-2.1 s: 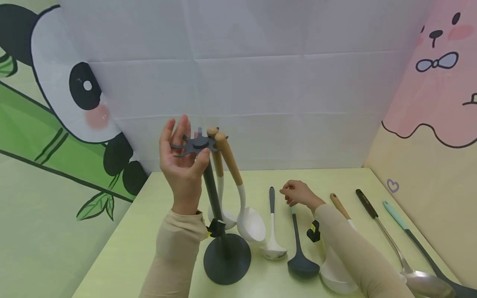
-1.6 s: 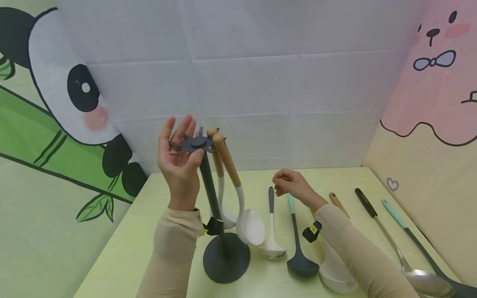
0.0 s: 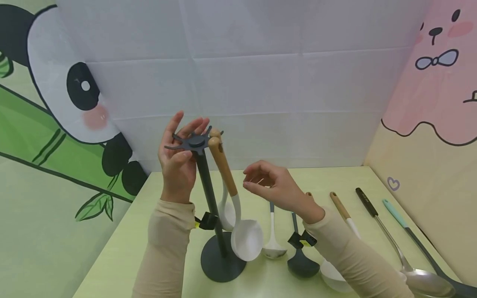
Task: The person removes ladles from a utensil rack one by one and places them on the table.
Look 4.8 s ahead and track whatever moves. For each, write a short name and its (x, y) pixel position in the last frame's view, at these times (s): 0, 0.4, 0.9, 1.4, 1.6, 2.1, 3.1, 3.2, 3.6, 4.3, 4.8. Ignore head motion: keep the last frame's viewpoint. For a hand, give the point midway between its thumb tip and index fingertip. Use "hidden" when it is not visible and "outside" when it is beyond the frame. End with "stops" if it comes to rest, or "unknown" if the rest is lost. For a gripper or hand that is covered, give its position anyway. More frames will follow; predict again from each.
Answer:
white ladle with wooden handle: (234, 196) (234, 196) (222, 207) (217, 208) (217, 208) (217, 208) (217, 205) (217, 206) (218, 207) (226, 209) (237, 201)
right hand: (239, 181) (226, 196) (215, 211) (211, 215) (211, 214) (211, 215) (212, 212) (212, 212) (213, 213) (220, 215) (232, 207)

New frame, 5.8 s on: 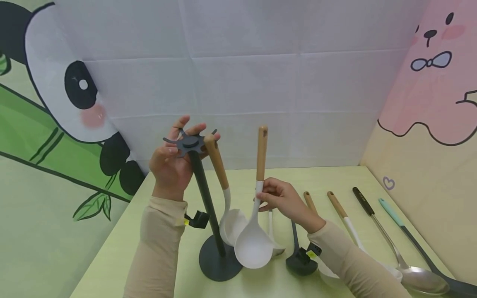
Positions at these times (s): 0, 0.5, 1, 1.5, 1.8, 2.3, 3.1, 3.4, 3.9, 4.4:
white ladle with wooden handle: (258, 197) (260, 204) (260, 212) (254, 217) (252, 220) (250, 227) (250, 231) stops
right hand: (250, 193) (253, 199) (252, 203) (246, 209) (244, 211) (242, 218) (242, 222) (243, 223) (248, 212) (255, 187)

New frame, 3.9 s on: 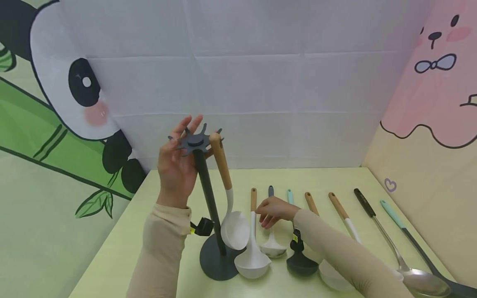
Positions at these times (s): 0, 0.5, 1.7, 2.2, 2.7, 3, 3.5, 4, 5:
white ladle with wooden handle: (230, 191) (230, 191) (230, 191) (230, 191) (230, 191) (230, 191) (226, 201) (225, 202) (221, 202)
left hand: (178, 127) (180, 132) (180, 132) (178, 133) (176, 166) (204, 182) (226, 192) (225, 192) (221, 193)
right hand: (250, 211) (257, 187) (238, 135) (224, 129) (220, 126) (214, 126) (211, 134) (213, 136) (213, 138)

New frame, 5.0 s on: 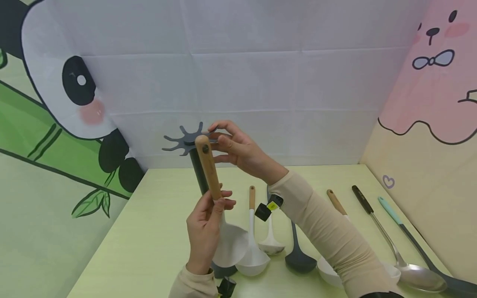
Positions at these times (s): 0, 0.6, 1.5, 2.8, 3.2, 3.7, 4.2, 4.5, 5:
white ladle with wooden handle: (217, 201) (217, 203) (215, 212) (192, 229) (187, 228) (184, 225) stops
left hand: (218, 192) (217, 193) (216, 203) (192, 217) (185, 213) (183, 206) stops

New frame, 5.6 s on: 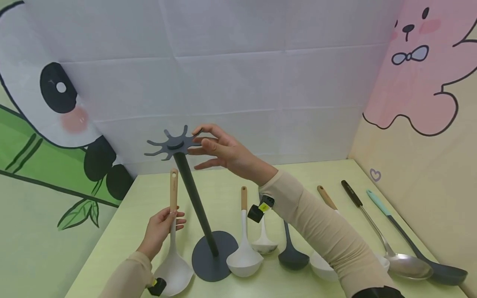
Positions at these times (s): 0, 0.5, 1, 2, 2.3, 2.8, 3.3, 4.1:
left hand: (172, 209) (176, 209) (178, 209) (178, 211) (179, 212) (180, 214) (183, 216) (183, 219)

